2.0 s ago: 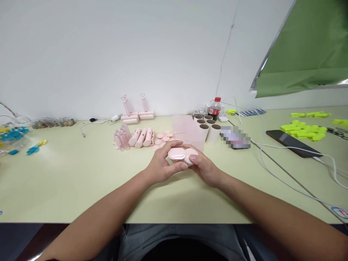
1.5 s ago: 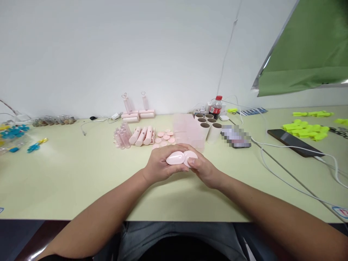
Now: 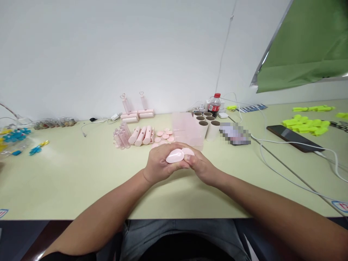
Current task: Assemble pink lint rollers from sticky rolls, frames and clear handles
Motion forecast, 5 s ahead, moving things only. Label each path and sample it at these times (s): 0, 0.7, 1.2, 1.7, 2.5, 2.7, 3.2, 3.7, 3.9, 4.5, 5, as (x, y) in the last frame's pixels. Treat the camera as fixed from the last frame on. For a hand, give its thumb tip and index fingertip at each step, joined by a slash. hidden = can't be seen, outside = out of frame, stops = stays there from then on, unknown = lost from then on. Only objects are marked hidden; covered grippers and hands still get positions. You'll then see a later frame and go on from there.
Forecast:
pink lint roller frame: (175, 156) (174, 162) (175, 163) (168, 153) (174, 167) (175, 164) stops
white sticky roll with pink end caps: (188, 154) (181, 160) (181, 161) (176, 158) (177, 159) (178, 157) (174, 154) stops
clear pink handle with heart loop: hidden hidden hidden hidden (123, 138) (124, 137) (182, 154) (196, 159) (197, 156) (195, 155) (179, 154)
small pink handle connector: hidden hidden hidden hidden hidden hidden hidden hidden (114, 141) (89, 122) (163, 142)
left hand: (192, 167)/(185, 151) (192, 179)/(192, 154) (192, 180)/(194, 154) (182, 159)/(182, 145) (123, 135)/(123, 133) (121, 134)/(120, 135) (168, 140)/(164, 146) (101, 130)/(103, 130) (111, 144)/(115, 140) (95, 121)/(97, 123) (169, 139)/(166, 145)
right hand: (185, 155)/(169, 146) (182, 161)/(167, 156) (183, 162)/(166, 156) (178, 167)/(170, 153) (180, 164)/(175, 153) (181, 162)/(177, 151) (179, 167)/(181, 143) (182, 163)/(180, 154) (182, 159)/(180, 152) (183, 158)/(184, 160) (178, 161)/(182, 164)

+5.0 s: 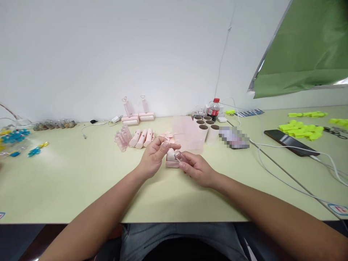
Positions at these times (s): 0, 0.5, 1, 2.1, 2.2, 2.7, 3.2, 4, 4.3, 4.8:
clear pink handle with heart loop: (180, 157) (180, 159) (182, 161) (181, 162) (181, 162) (182, 164) (182, 162) (183, 163) stops
small pink handle connector: (165, 145) (174, 154) (175, 159) (174, 162) (174, 161) (175, 163) (175, 162) (176, 163) stops
left hand: (171, 142)/(168, 148) (174, 146)/(171, 150) (176, 160)/(178, 158) (179, 168)/(174, 164) (179, 168)/(174, 164) (180, 170)/(178, 167) (179, 167)/(173, 165) (180, 169)/(178, 165) (180, 171)/(178, 166) (181, 171)/(176, 166)
right hand: (179, 164)/(183, 167) (178, 166)/(183, 170) (180, 166)/(177, 162) (181, 167)/(180, 162) (182, 167)/(181, 162) (182, 169)/(182, 167) stops

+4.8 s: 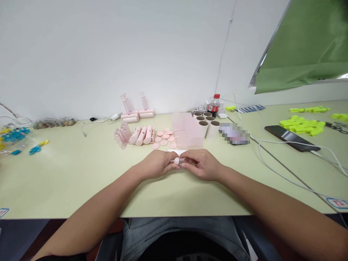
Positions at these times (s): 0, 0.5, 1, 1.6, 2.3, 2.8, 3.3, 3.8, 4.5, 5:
pink lint roller frame: (176, 162) (176, 162) (176, 162) (176, 162) (176, 162) (176, 162) (177, 173) (179, 161) (196, 135) (196, 136)
white sticky roll with pink end caps: (178, 152) (178, 152) (178, 152) (178, 152) (178, 152) (178, 152) (179, 164) (182, 154) (205, 133) (205, 134)
clear pink handle with heart loop: (183, 161) (183, 161) (183, 161) (184, 144) (192, 151) (184, 146) (173, 143) (165, 134) (175, 143) (177, 144)
small pink handle connector: (176, 161) (175, 161) (176, 161) (170, 147) (173, 154) (171, 147) hidden hidden hidden hidden
left hand: (180, 167)/(175, 163) (179, 167)/(174, 163) (178, 166)/(173, 162) (172, 151)/(173, 149) (176, 153)/(176, 161) (174, 151)/(176, 145) (170, 148)/(171, 141) (165, 141)/(161, 134) (172, 150)/(172, 143) (171, 149)/(174, 145)
right hand: (182, 165)/(179, 161) (181, 165)/(178, 162) (181, 165)/(179, 163) (195, 138)/(187, 144) (188, 151)/(183, 151) (184, 156)/(179, 149) (180, 169)/(173, 154) (181, 158)/(174, 151) (205, 132)/(198, 130) (206, 133)/(198, 127)

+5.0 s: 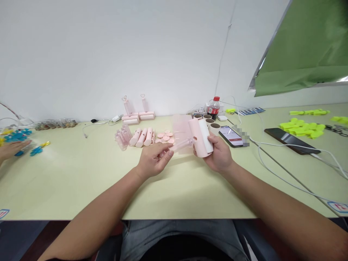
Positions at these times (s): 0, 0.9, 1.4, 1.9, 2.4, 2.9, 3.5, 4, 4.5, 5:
pink lint roller frame: (196, 138) (194, 140) (192, 142) (187, 146) (198, 155) (194, 160) (145, 122) (157, 128) (170, 137) (180, 146)
white sticky roll with pink end caps: (205, 136) (202, 138) (199, 139) (195, 143) (208, 154) (203, 159) (143, 116) (156, 119) (172, 129) (183, 138)
clear pink handle with heart loop: (177, 146) (175, 147) (174, 147) (172, 152) (181, 157) (178, 161) (156, 144) (159, 147) (165, 152) (169, 155)
left hand: (172, 152)/(174, 147) (171, 150)/(174, 147) (172, 151)/(173, 147) (177, 157)/(175, 149) (182, 164)/(182, 155) (184, 167)/(183, 158) (156, 132)/(154, 139) (167, 139)/(157, 143) (173, 149)/(164, 151) (176, 159)/(172, 155)
right hand: (206, 136)/(198, 129) (202, 139)/(199, 129) (196, 141)/(194, 132) (204, 134)/(187, 132) (227, 129)/(214, 112) (215, 140)/(199, 122) (201, 136)/(201, 134) (202, 136)/(200, 133) (190, 143)/(193, 134) (198, 139)/(192, 132)

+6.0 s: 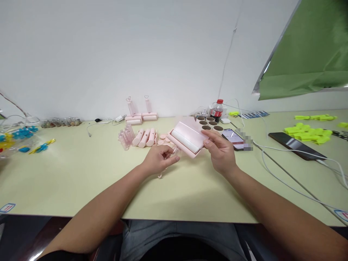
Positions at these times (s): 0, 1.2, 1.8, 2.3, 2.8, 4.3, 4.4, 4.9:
pink lint roller frame: (182, 147) (185, 140) (147, 114) (148, 121) stops
white sticky roll with pink end caps: (186, 138) (186, 133) hidden hidden hidden (148, 118) stops
clear pink handle with heart loop: (170, 159) (168, 130) (149, 98) (148, 106) stops
translucent pink roller cover: (190, 134) (187, 134) (147, 118) (148, 122) stops
left hand: (179, 158)/(172, 159) (176, 140)/(173, 131) (153, 107)/(150, 104) (150, 113)/(148, 108) (149, 114)/(147, 108) (163, 149)/(164, 151) (162, 152)/(162, 152) (161, 152)/(159, 156)
right hand: (204, 139)/(200, 133) (197, 146)/(195, 134) (188, 160)/(187, 142) (189, 162)/(187, 146) (188, 164)/(185, 149) (214, 135)/(215, 126) (214, 135)/(214, 128) (210, 136)/(223, 127)

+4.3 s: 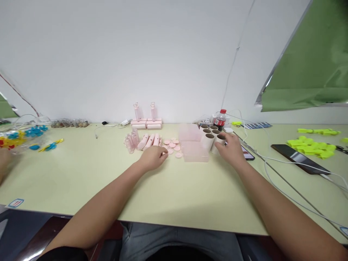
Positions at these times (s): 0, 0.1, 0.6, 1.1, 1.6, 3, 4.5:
white sticky roll with cardboard core: (219, 143) (219, 143) (219, 143) (224, 141) (201, 154) (189, 163) (199, 156)
round pink end cap: (165, 154) (165, 154) (164, 154) (163, 149) (167, 151) (180, 157) (198, 171)
left hand: (167, 154)/(168, 157) (165, 157)/(165, 158) (164, 157)/(162, 161) (167, 146)/(170, 143) (172, 153)/(163, 157) (180, 166)/(180, 153) (179, 168)/(176, 165)
right hand: (217, 143)/(218, 135) (217, 143)/(217, 137) (213, 144)/(226, 136) (217, 142)/(226, 140) (198, 157)/(198, 147) (186, 170)/(183, 158) (198, 151)/(199, 142)

